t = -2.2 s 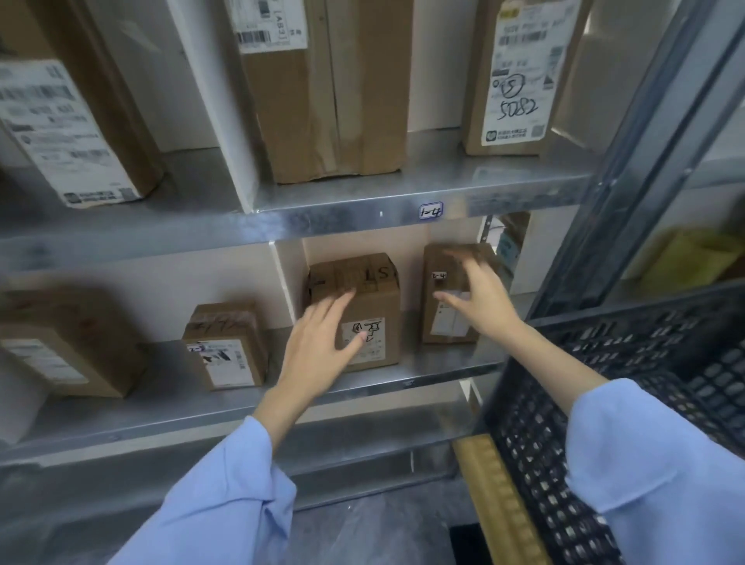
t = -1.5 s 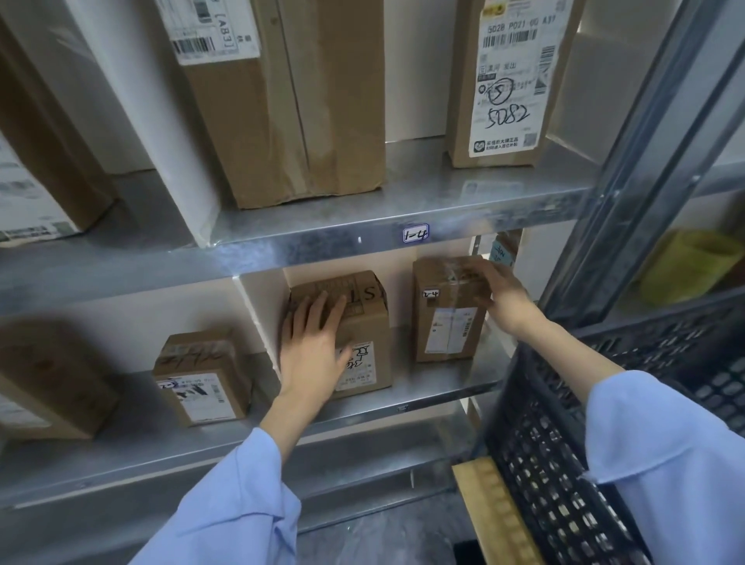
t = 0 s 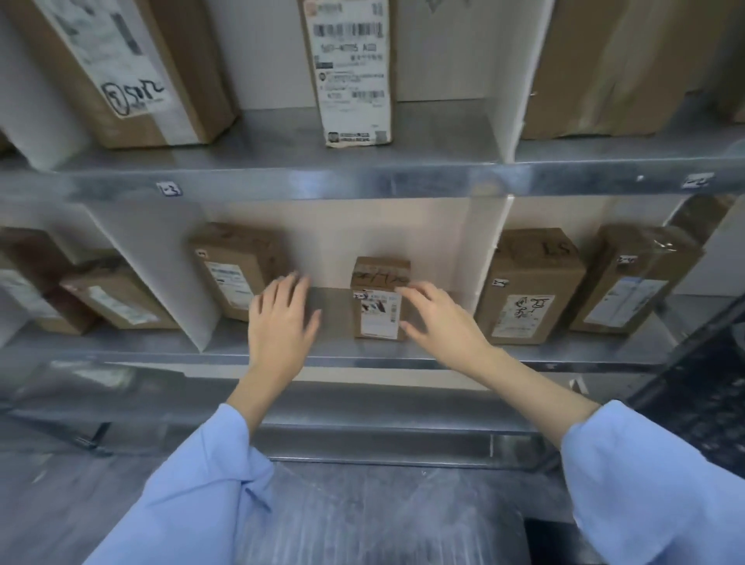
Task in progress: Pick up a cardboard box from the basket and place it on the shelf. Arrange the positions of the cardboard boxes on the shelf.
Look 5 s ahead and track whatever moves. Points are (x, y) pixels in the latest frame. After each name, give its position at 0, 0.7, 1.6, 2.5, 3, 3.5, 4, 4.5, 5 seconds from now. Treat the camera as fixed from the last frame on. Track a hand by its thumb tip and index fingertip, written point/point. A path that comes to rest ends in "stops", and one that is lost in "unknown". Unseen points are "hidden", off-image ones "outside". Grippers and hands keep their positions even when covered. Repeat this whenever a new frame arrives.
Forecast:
left hand: (313, 309)/(300, 279) (238, 271)/(227, 240) (221, 265)/(212, 234) (128, 124)/(66, 54) (149, 133)/(79, 54) (80, 161)/(33, 94) outside outside outside
right hand: (403, 319)/(398, 283) (400, 302)/(388, 272) (356, 283)/(374, 249) (366, 106)/(401, 10) (358, 107)/outside (338, 116)/(353, 3) (89, 242)/(89, 174) outside (71, 292)/(89, 253)

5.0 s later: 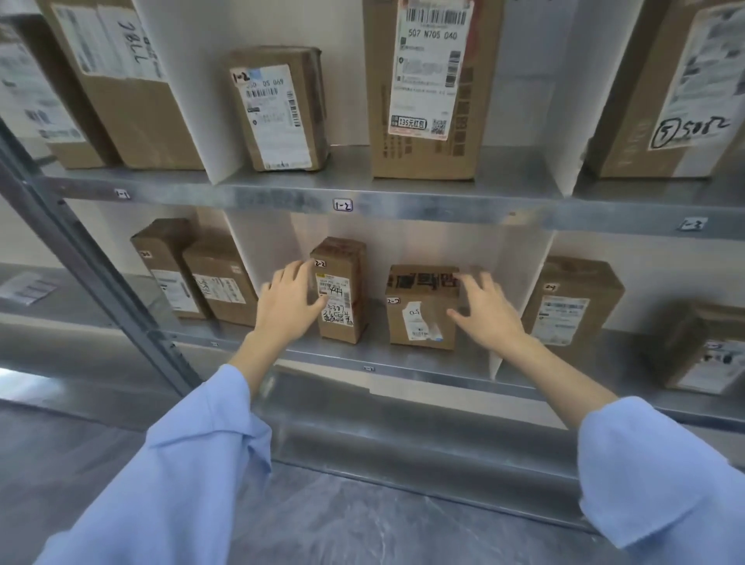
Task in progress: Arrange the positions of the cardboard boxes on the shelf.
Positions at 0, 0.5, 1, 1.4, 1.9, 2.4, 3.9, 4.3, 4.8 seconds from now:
left hand: (325, 297)/(309, 261) (333, 281)/(321, 245) (331, 286)/(318, 256) (326, 278)/(316, 246) (291, 257)/(290, 231) (260, 147)/(232, 89) (189, 218)/(178, 176) (110, 260)/(92, 224) (116, 271)/(116, 238)
right hand: (449, 308)/(458, 272) (437, 313)/(451, 279) (437, 317)/(453, 282) (437, 310)/(457, 273) (414, 268)/(433, 242) (446, 140)/(485, 65) (312, 194)/(334, 135) (214, 246)/(227, 193) (186, 277)/(200, 241)

